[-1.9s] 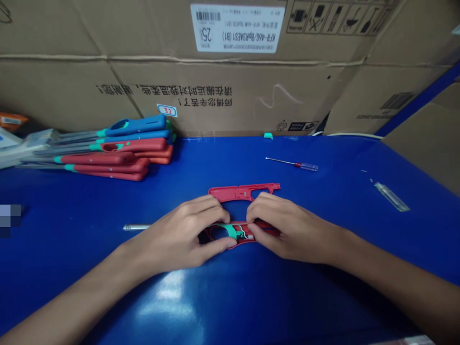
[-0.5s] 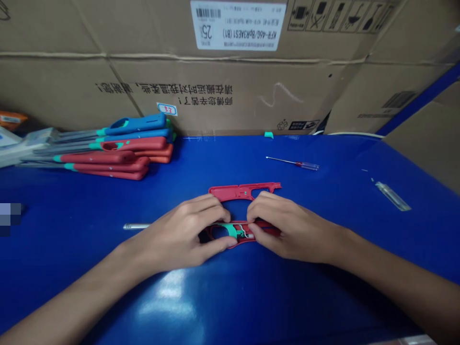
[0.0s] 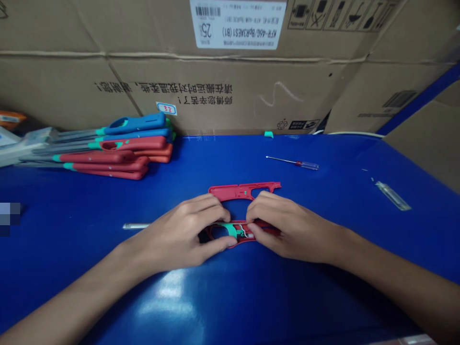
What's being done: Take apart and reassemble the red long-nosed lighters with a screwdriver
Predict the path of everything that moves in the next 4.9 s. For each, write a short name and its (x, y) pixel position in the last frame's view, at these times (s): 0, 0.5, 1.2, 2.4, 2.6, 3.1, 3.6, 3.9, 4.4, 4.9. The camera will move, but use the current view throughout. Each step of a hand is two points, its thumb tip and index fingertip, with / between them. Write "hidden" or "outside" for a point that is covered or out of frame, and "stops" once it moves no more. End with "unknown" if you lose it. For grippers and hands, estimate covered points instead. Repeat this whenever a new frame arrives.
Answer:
clear lighter fuel tank: (392, 196) (392, 196) (392, 196) (392, 196) (392, 196) (392, 196) (399, 196) (298, 187) (279, 202) (277, 207)
left hand: (234, 240)/(230, 229) (234, 240)/(230, 230) (234, 239)/(230, 229) (232, 239)/(228, 229) (231, 234)/(229, 228) (233, 226)/(235, 230) (231, 227)/(232, 233) (230, 224)/(231, 229) stops
right hand: (253, 225)/(254, 233) (253, 225)/(255, 234) (257, 228)/(258, 234) (251, 226)/(253, 234) (249, 225)/(250, 232) (281, 188)/(277, 190) (381, 186)/(391, 187) (294, 178)/(288, 180) (255, 202)/(270, 212) (262, 208)/(267, 203)

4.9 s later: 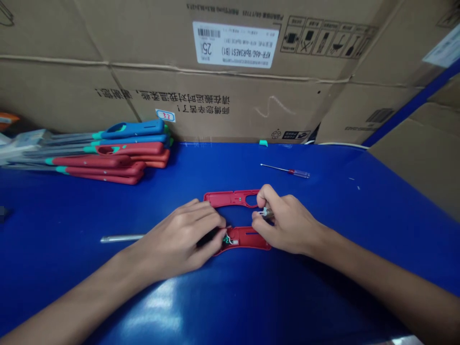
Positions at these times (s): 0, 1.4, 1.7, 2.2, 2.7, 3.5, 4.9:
clear lighter fuel tank: (270, 214) (257, 217) (251, 222) (249, 226) (249, 227) stops
right hand: (256, 214)/(261, 209) (251, 225)/(245, 220) (249, 228)/(240, 224) (247, 231)/(238, 227) (247, 233)/(239, 229) (243, 235)/(237, 231) (245, 233)/(237, 232)

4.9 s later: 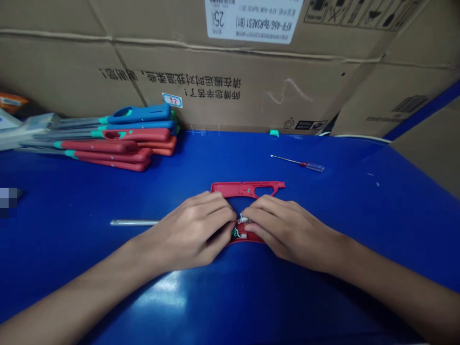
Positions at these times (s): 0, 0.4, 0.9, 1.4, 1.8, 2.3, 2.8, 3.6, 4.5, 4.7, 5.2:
left hand: (234, 223)/(235, 230) (234, 224)/(234, 230) (234, 223)/(233, 230) (235, 224)/(233, 230) (234, 224)/(234, 229) (237, 224)/(238, 223) (235, 223)/(242, 221) (238, 226)/(242, 224) (241, 235)/(245, 228) stops
right hand: (253, 224)/(244, 223) (252, 226)/(243, 223) (251, 225)/(243, 222) (249, 226)/(242, 222) (250, 226)/(243, 223) (251, 223)/(248, 220) (251, 225)/(248, 220) (257, 233)/(252, 233) (258, 233)/(253, 235) (258, 231)/(260, 240) (258, 232)/(261, 240)

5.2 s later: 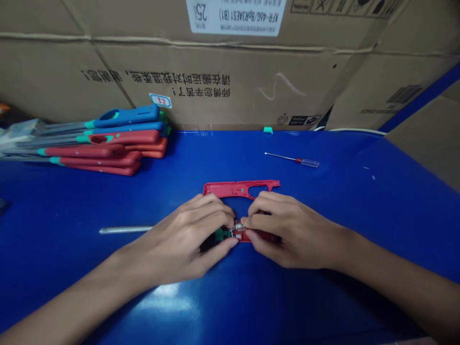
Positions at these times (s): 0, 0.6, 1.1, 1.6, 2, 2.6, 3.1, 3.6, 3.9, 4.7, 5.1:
left hand: (234, 239)/(238, 234) (238, 242)/(231, 234) (234, 242)/(231, 234) (232, 241)/(233, 233) (231, 244)/(232, 235) (233, 240)/(233, 235) (232, 240)/(233, 229) stops
right hand: (252, 233)/(256, 241) (251, 232)/(252, 239) (253, 232)/(248, 237) (249, 249)/(237, 251) (244, 247)/(234, 245) (249, 237)/(236, 234) (246, 237)/(237, 236) (250, 241)/(240, 231) (251, 238)/(249, 237) (250, 238)/(245, 237) (250, 238)/(250, 240)

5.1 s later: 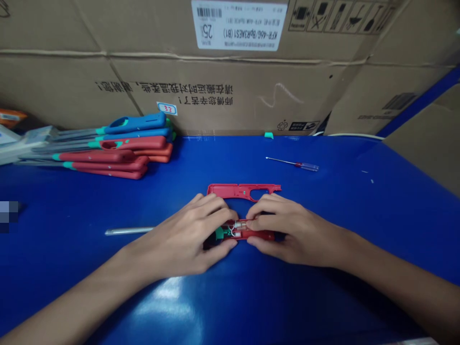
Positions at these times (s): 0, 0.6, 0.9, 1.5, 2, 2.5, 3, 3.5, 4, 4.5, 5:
left hand: (233, 240)/(237, 228) (229, 244)/(221, 226) (214, 233)/(212, 229) (209, 220)/(214, 224) (211, 227)/(217, 228) (215, 232)/(221, 223) (215, 238)/(216, 222) (220, 245)/(212, 230) (222, 251)/(221, 228) (222, 245)/(220, 227) (222, 245)/(219, 228)
right hand: (253, 239)/(253, 242) (255, 238)/(266, 243) stops

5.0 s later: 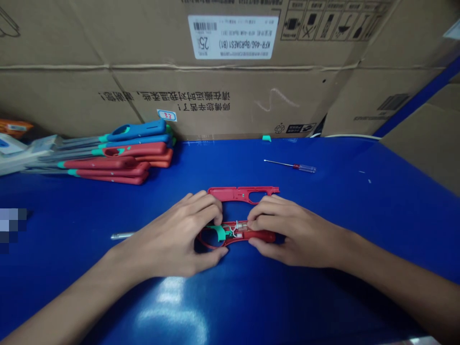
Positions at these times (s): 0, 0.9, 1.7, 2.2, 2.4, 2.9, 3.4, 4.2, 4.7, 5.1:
open red lighter body with metal nozzle: (221, 233) (222, 231) (222, 230) (223, 230) (226, 229) (238, 229) (238, 227) stops
clear lighter fuel tank: (252, 226) (253, 224) (254, 225) (254, 225) (257, 223) hidden hidden hidden (269, 221) (269, 221)
red lighter casing half: (242, 195) (242, 195) (242, 195) (242, 195) (242, 195) (242, 195) (242, 195) (242, 195) (240, 194) (240, 185)
left hand: (222, 247)/(220, 230) (221, 244)/(208, 227) (221, 244)/(204, 228) (222, 246)/(200, 233) (228, 246)/(206, 232) (237, 245)/(223, 229) (235, 243)/(225, 231) (230, 238)/(224, 223) (220, 226)/(217, 210) (210, 204)/(213, 197)
right hand: (255, 240)/(268, 244) (255, 238)/(268, 244) (255, 239)/(269, 243) (254, 239)/(268, 243) (258, 236)/(268, 240) (252, 241)/(246, 236) (251, 239)/(245, 234) (250, 238)/(243, 229) (271, 193)/(259, 189) (269, 195)/(261, 189)

